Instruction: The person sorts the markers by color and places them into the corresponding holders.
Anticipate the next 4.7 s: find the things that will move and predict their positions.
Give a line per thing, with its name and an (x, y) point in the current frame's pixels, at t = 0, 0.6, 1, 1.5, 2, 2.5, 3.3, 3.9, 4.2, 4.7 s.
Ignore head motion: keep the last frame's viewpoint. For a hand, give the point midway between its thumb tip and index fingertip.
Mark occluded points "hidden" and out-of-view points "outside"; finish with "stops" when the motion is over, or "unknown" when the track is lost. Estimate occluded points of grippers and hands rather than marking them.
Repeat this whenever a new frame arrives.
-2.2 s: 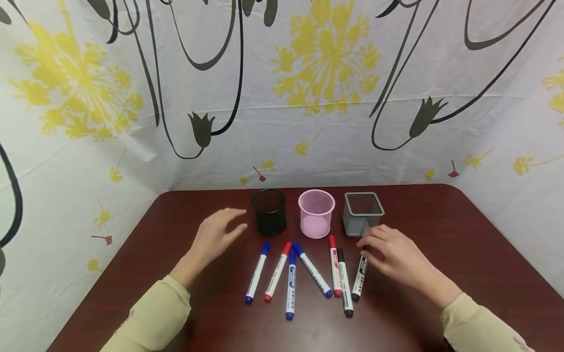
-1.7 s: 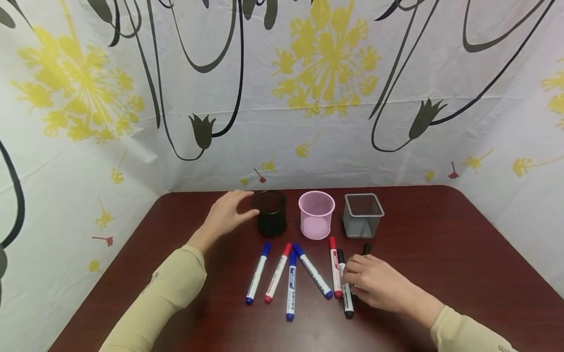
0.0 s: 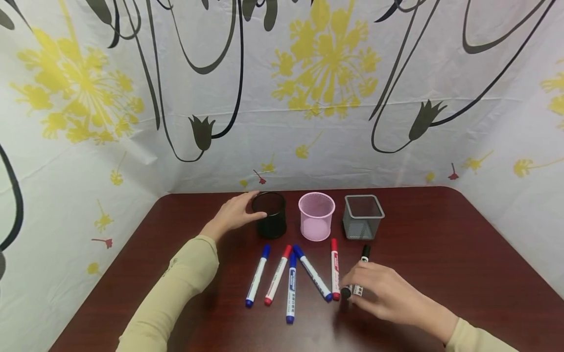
black-capped white marker: (354, 290) (339, 264) (336, 242) (326, 219) (313, 200) (300, 187) (284, 176) (274, 173) (272, 177) (269, 187)
right hand: (350, 292) (346, 257) (343, 233) (333, 208) (318, 187) (305, 172) (287, 161) (277, 159) (275, 162) (272, 174)

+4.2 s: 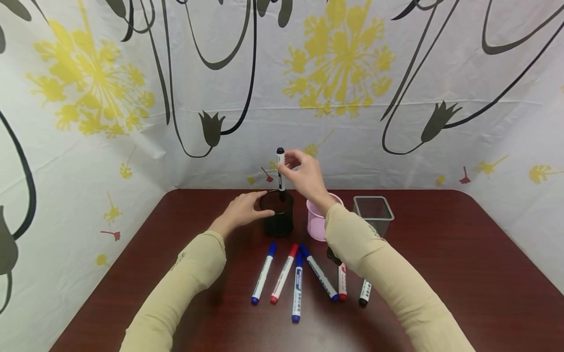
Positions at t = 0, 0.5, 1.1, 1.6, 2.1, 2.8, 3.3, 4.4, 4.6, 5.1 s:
black-capped white marker: (281, 175) (278, 185) (277, 203) (279, 211) (278, 210) (277, 205) stops
black-capped white marker: (367, 287) (367, 287) (367, 287) (367, 287) (367, 287) (367, 287) (367, 287) (367, 287) (367, 287) (378, 282)
right hand: (285, 161) (281, 172) (280, 192) (282, 198) (282, 198) (302, 205) (333, 242) (378, 292) (373, 292) (373, 293)

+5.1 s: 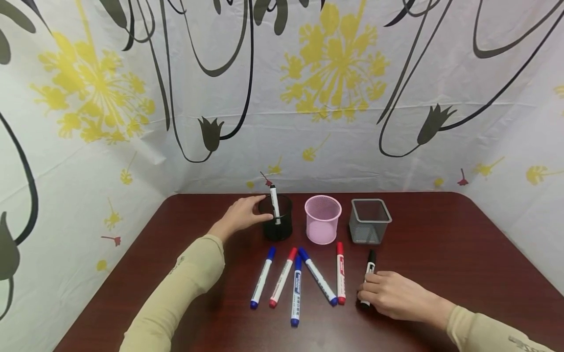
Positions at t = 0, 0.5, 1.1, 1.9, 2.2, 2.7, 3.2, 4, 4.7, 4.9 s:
black-capped white marker: (368, 279) (361, 286) (357, 280) (328, 263) (318, 253) (306, 235) (298, 218) (288, 190) (275, 181) (273, 189)
right hand: (371, 295) (364, 287) (358, 279) (335, 255) (325, 245) (314, 224) (305, 204) (292, 174) (279, 167) (276, 173)

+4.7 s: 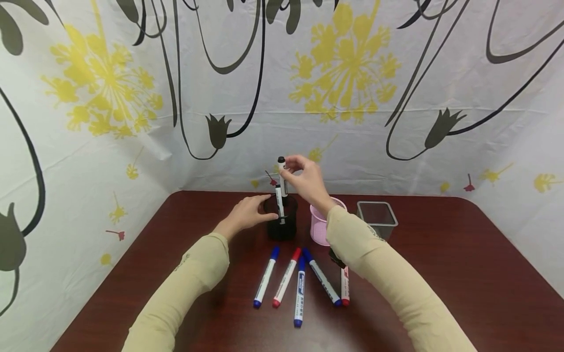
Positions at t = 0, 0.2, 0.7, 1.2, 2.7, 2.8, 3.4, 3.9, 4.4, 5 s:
black-capped white marker: (283, 181) (280, 188) (281, 203) (284, 213) (286, 205) stops
left hand: (279, 205) (279, 205) (279, 206) (279, 206) (279, 206) (280, 206) (278, 204) (278, 216) (288, 270) (291, 291)
right hand: (286, 167) (283, 172) (283, 190) (286, 200) (328, 194) (334, 195) (353, 206) (345, 206) (339, 210) (338, 210)

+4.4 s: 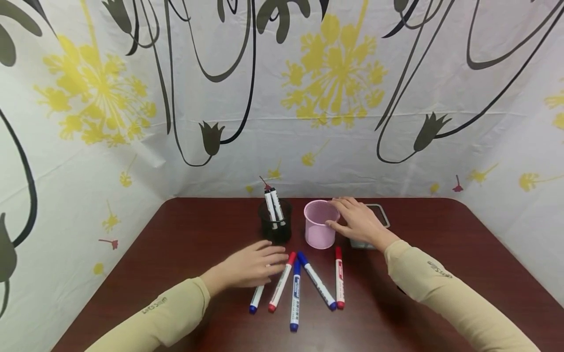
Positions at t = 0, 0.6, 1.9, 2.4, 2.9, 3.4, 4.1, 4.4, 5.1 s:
red-capped white marker: (282, 282) (282, 282) (287, 289) (296, 273) (306, 260) (310, 254) (310, 231) (312, 215) (313, 190)
left hand: (283, 274) (286, 295) (295, 303) (304, 277) (314, 260) (319, 248) (319, 222) (321, 206) (321, 179)

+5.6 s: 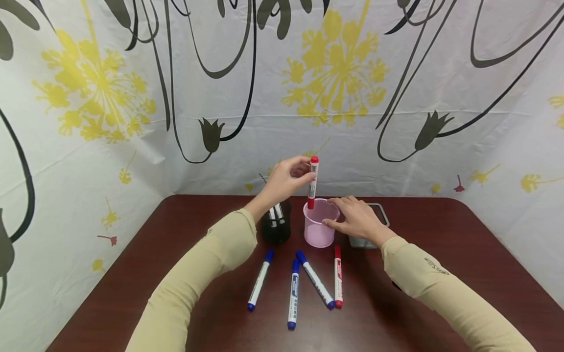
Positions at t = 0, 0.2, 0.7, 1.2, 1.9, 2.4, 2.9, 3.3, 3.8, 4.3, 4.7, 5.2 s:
red-capped white marker: (313, 183) (313, 182) (315, 180) (317, 183) (314, 200) (311, 208) (311, 214) stops
left hand: (321, 170) (321, 169) (322, 168) (325, 170) (321, 190) (318, 199) (319, 203) (318, 205) (314, 199) (324, 228) (340, 267) (349, 295)

